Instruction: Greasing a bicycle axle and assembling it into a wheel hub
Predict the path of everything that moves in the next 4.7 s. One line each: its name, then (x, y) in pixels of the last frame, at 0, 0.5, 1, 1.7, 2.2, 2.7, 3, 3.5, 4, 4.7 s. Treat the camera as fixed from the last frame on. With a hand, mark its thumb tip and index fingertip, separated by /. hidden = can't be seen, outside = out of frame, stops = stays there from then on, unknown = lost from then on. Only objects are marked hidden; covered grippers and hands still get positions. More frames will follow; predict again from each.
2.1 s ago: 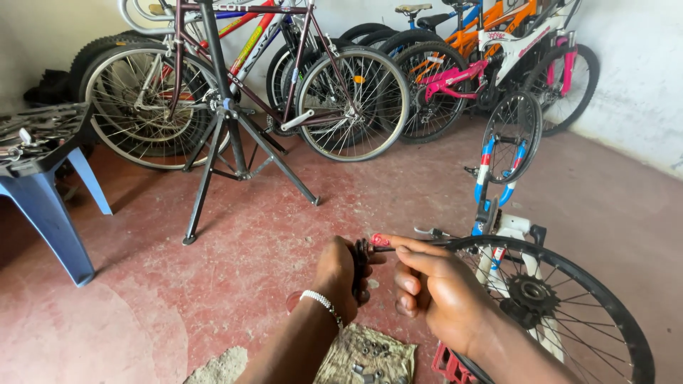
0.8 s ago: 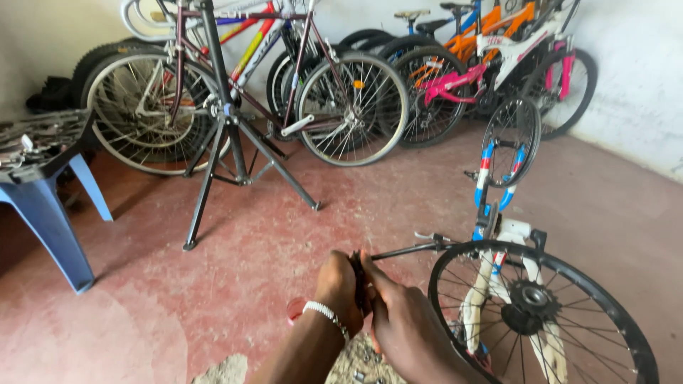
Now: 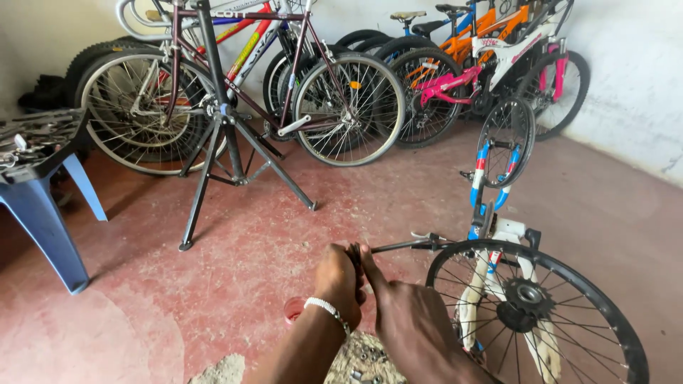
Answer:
hub axle with brake arm: (360, 254) (363, 252) (360, 252) (374, 240) (370, 248) (352, 242) (355, 243) (348, 245) (324, 319) (331, 371)
left hand: (344, 255)/(355, 257) (351, 258)/(353, 260) (354, 260)/(350, 262) (357, 224)/(376, 248) (356, 231)/(365, 253) (336, 250)/(363, 241) (344, 249)/(357, 243) (333, 250)/(354, 249) (304, 316)/(323, 323) (319, 377)/(336, 364)
right hand: (388, 301)/(363, 245) (374, 255)/(367, 231) (363, 274)/(359, 234) (401, 248)/(383, 232) (397, 258)/(375, 232) (394, 266)/(382, 233) (371, 269)/(365, 229) (359, 265)/(341, 243) outside outside

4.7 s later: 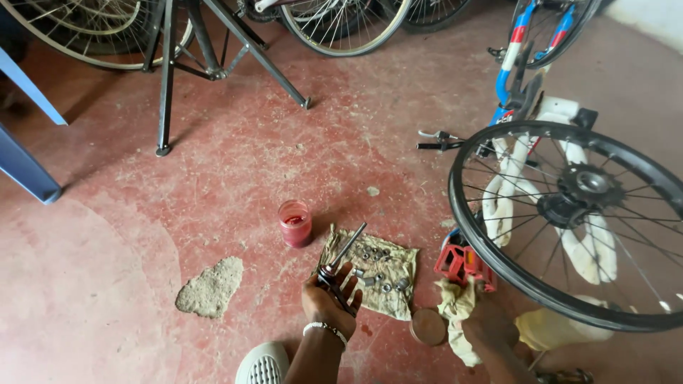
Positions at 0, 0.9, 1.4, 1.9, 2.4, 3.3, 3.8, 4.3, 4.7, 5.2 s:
hub axle with brake arm: (332, 269) (332, 220) (278, 171) (311, 139) (354, 128) (383, 151) (386, 152) (386, 161) (360, 186) (335, 229)
silver cylindrical clutch cone: (386, 288) (375, 286) (369, 285) (446, 149) (458, 141) (422, 154) (417, 158) (412, 158) (375, 186) (343, 223)
crumpled yellowish rag: (459, 317) (470, 301) stops
left hand: (319, 275)/(337, 262) (305, 209)/(333, 217) (244, 158)/(303, 173) (284, 124)/(337, 133) (331, 113)/(383, 121) (368, 130)/(395, 146) (372, 130)/(392, 149) (369, 133)/(398, 177) (343, 187)/(371, 189) (330, 233)/(346, 224)
right hand: (469, 305)/(474, 302) (412, 280)/(416, 273) (371, 272)/(382, 292) (462, 159)/(439, 143) (468, 141)/(450, 132) (419, 167)/(413, 159) (421, 162)/(414, 162) (406, 168)/(406, 162) (454, 117)/(414, 174) (387, 263)/(377, 273)

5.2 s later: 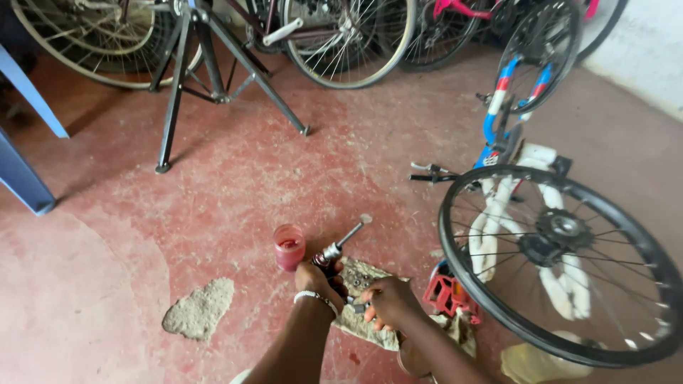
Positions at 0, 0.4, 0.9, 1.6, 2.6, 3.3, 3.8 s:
hub axle with brake arm: (326, 257) (329, 271) (328, 278) (331, 281) (360, 236) (386, 186) (425, 194)
silver cylindrical clutch cone: (333, 252) (335, 268) (334, 276) (340, 280) (371, 243) (409, 190) (451, 199)
curved metal brake shoes: (355, 305) (355, 305) (352, 291) (354, 292) (465, 282) (665, 121) (613, 76)
left hand: (320, 261)/(335, 252) (320, 277)/(326, 269) (318, 280)/(324, 278) (318, 279)/(327, 279) (340, 213)/(357, 232) (352, 168)/(396, 176) (386, 175)/(435, 179)
right hand: (373, 292)/(363, 301) (365, 306)/(365, 298) (360, 306)/(362, 302) (352, 303)/(351, 296) (417, 277)/(411, 270) (507, 184)/(518, 179) (477, 146)/(482, 144)

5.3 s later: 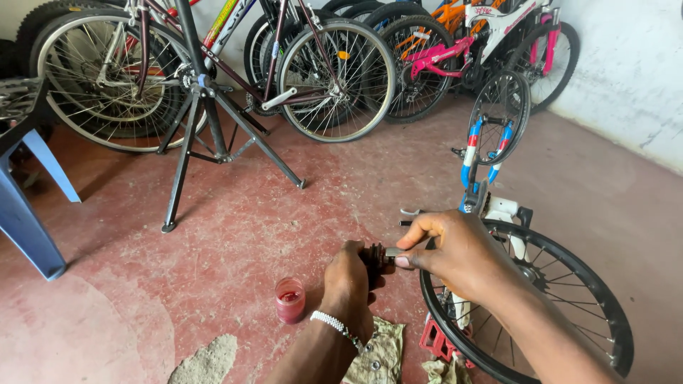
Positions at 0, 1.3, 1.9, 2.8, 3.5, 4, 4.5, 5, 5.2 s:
hub axle with brake arm: (376, 257) (390, 258) (383, 259) (390, 258) (404, 256) (403, 260) (397, 255) (372, 238) (374, 235)
silver cylindrical clutch cone: hidden (409, 263) (408, 269) (415, 268) (429, 264) (421, 260) (414, 257) (387, 234) (389, 231)
curved metal brake shoes: (395, 254) (424, 231) (401, 255) (409, 256) (425, 254) (418, 259) (459, 229) (424, 241) (419, 241)
left hand: (358, 244)/(377, 251) (364, 241)/(398, 248) (363, 241)/(380, 253) (369, 231)/(390, 253) (383, 225)/(400, 256) (376, 231)/(404, 252) (363, 231)/(393, 245) (339, 233)/(363, 238) (340, 232)/(368, 239)
right hand: (398, 258)/(402, 249) (426, 226)/(411, 229) (397, 262)/(401, 255) (407, 259)/(406, 252) (424, 255)/(421, 247) (423, 271)/(416, 256) (454, 236)/(439, 217) (425, 246)/(423, 209) (411, 249)/(409, 212)

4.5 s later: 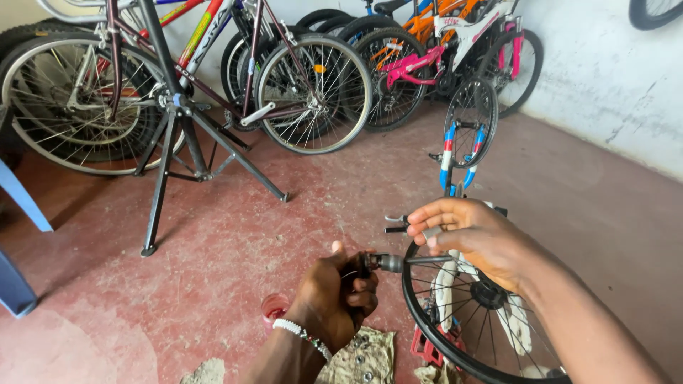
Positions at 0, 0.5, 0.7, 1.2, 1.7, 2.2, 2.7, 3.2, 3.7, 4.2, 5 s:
hub axle with brake arm: (375, 262) (350, 246) (351, 244) (352, 247) (355, 250) (353, 250) (358, 244) (366, 244) (368, 251) (372, 233) (374, 232)
silver cylindrical clutch cone: (392, 263) (364, 242) (366, 239) (364, 240) (366, 241) (367, 242) (375, 235) (384, 236) (391, 243) (402, 230) (394, 231)
curved metal brake shoes: (431, 233) (398, 247) (392, 247) (373, 247) (373, 248) (373, 248) (373, 252) (374, 248) hidden hidden hidden
left hand: (341, 240)/(369, 252) (318, 244)/(341, 247) (318, 243)/(345, 248) (326, 242)/(353, 243) (329, 244)/(353, 251) (328, 243)/(352, 253) (327, 243)/(353, 253) (345, 242)/(367, 246) (347, 243)/(375, 256) (391, 234)/(387, 241) (390, 240)/(384, 230)
right hand: (427, 240)/(412, 222) (397, 252)/(395, 215) (385, 256)/(381, 219) (374, 255)/(369, 234) (375, 252)/(367, 239) (369, 253)/(374, 240) (369, 251)/(406, 229) (373, 250)/(370, 229) (374, 249)/(373, 253) (393, 230)/(387, 239) (394, 234)/(389, 230)

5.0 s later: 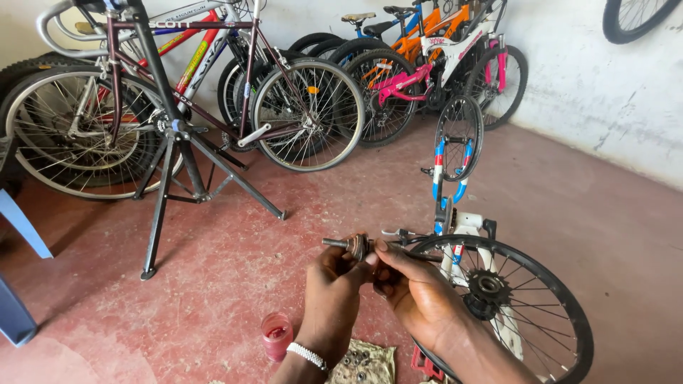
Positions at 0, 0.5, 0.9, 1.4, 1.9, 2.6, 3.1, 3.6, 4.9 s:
hub axle with brake arm: (363, 247) (360, 245) (357, 255) (356, 259) (354, 263) (350, 262) (349, 265) (348, 264) (359, 254)
silver cylindrical clutch cone: (381, 246) (376, 247) (374, 261) (371, 266) (372, 268) (372, 270) (372, 271) (372, 271) (374, 252)
left hand: (377, 255)/(372, 246) (370, 245)/(378, 247) (369, 254)/(378, 260) (371, 265)/(377, 271) (374, 270)/(368, 276) (360, 263)/(361, 266) (360, 263)/(360, 267) (361, 265)/(359, 268) (361, 250)/(359, 250)
right hand: (381, 249)/(377, 245) (387, 241)/(383, 247) (388, 266)/(382, 265) (376, 278)/(368, 274) (372, 281)/(362, 281) (368, 289)/(369, 261) (365, 285)/(362, 264) (366, 284)/(376, 271) (472, 305)/(484, 257)

